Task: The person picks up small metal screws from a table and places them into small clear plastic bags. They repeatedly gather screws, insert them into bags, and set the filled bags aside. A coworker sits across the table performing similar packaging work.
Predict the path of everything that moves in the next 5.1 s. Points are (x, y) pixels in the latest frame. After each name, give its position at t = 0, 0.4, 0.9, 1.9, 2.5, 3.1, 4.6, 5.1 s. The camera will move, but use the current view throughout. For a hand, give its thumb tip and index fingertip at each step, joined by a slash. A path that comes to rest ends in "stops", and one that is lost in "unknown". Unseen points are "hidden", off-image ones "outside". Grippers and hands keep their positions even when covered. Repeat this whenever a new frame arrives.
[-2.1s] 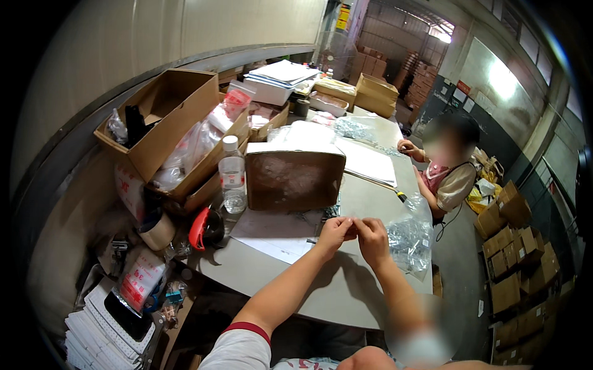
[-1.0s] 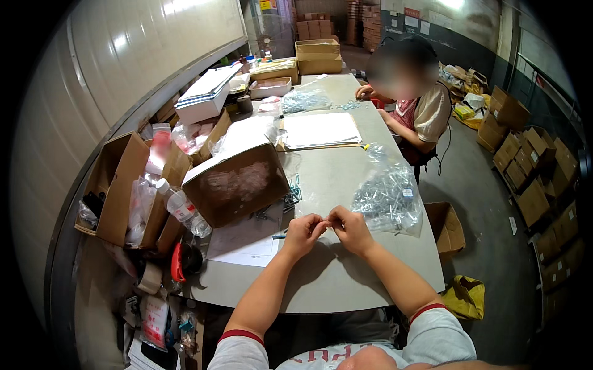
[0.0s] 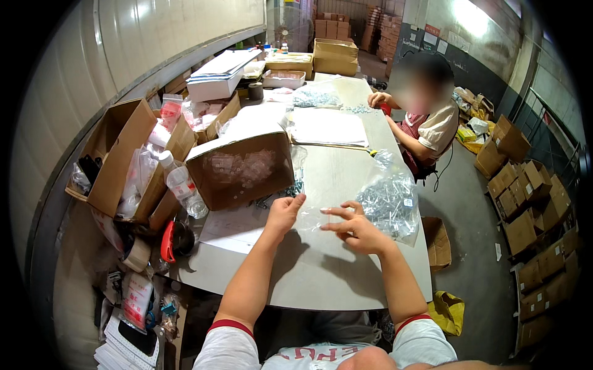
open cardboard box with white outside: (241, 168) (241, 168) (240, 166) (238, 152) (227, 156) (230, 159) (244, 170) (243, 173)
pile of bluish metal screws: (293, 190) (293, 190) (293, 190) (289, 211) (297, 226) (295, 235) (304, 236) (304, 236)
left hand: (308, 198)/(297, 209) (307, 214)/(304, 207) (257, 200)/(257, 190) (259, 186)/(256, 182) (265, 182)/(261, 178) (267, 187)/(265, 181) (264, 197)/(264, 190) (273, 192)/(263, 185)
right hand: (343, 235)/(324, 230) (336, 224)/(320, 217) (293, 175)/(286, 172) (274, 207)/(268, 197) (272, 205)/(264, 194) (289, 225)/(285, 220) (306, 218)/(295, 214) (313, 200)/(308, 197)

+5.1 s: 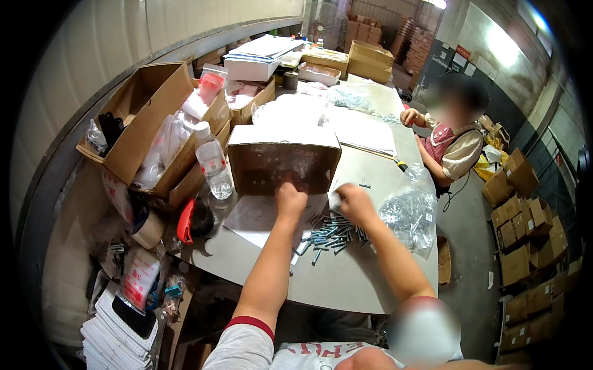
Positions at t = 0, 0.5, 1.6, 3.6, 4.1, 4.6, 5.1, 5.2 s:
small clear zip bag: hidden (320, 192) (342, 209) (318, 185) (319, 185) (329, 193) (317, 189) (319, 190)
left hand: (304, 185)/(295, 176) (329, 196)/(319, 184) (344, 218)/(340, 204) (333, 188)/(326, 177) (332, 188)/(325, 178) (338, 205)/(336, 189) (324, 195)/(317, 180) (326, 196)/(317, 182)
right hand: (342, 199)/(337, 196) (365, 209)/(362, 202) (349, 195)/(349, 184) (348, 213)/(339, 210) (344, 212)/(339, 209) (335, 183)/(337, 173) (353, 215)/(344, 205) (352, 214)/(345, 206)

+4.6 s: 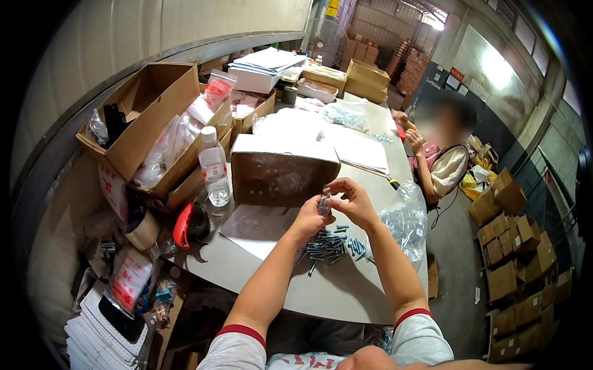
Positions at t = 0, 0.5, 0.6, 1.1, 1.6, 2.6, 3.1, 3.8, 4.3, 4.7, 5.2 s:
small clear zip bag: (323, 206) (310, 203) (313, 203) (300, 194) (334, 216) (353, 244) (356, 251) (360, 267) (354, 262) stops
left hand: (332, 218)/(330, 203) (318, 208)/(310, 194) (318, 210)/(311, 196) (316, 198)/(306, 186) (342, 225)/(340, 213) (363, 256)/(364, 239) (362, 262)/(365, 244) (366, 278)/(372, 258) (359, 273)/(367, 250) (354, 251)/(352, 254) (355, 254)/(353, 256)
right hand: (331, 197)/(332, 187) (345, 229)/(336, 219) (344, 228)/(338, 220) (328, 230)/(322, 222) (347, 219)/(347, 208) (386, 242)/(386, 233) (389, 244)/(390, 240) (361, 258)/(362, 259) (360, 267)/(359, 264) (363, 255)/(363, 254) (363, 259)/(363, 257)

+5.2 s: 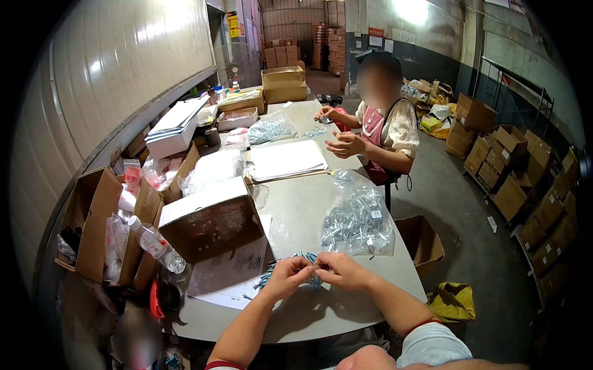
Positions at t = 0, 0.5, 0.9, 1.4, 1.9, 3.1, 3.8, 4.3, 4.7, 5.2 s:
small clear zip bag: (314, 277) (315, 263) (430, 251) hidden hidden hidden hidden hidden hidden hidden
small clear zip bag: hidden hidden hidden hidden hidden (275, 226) (303, 260) (305, 268) (304, 269) (295, 263)
left hand: (310, 269)/(311, 271) (294, 252)/(296, 251) (270, 239)/(268, 235) (247, 303)/(231, 281) (303, 305)/(277, 277) (276, 236)/(276, 236) (300, 264)/(305, 264) (302, 263)/(303, 265) (301, 269)/(297, 271) (287, 248)/(294, 253)
right hand: (318, 272)/(320, 269) (326, 255)/(326, 255) (449, 245)/(446, 251) (437, 287)/(439, 290) (427, 275)/(428, 273) (312, 259)/(311, 251) (313, 268)/(305, 256) (312, 268)/(307, 260) (312, 269)/(305, 265) (307, 281)/(299, 275)

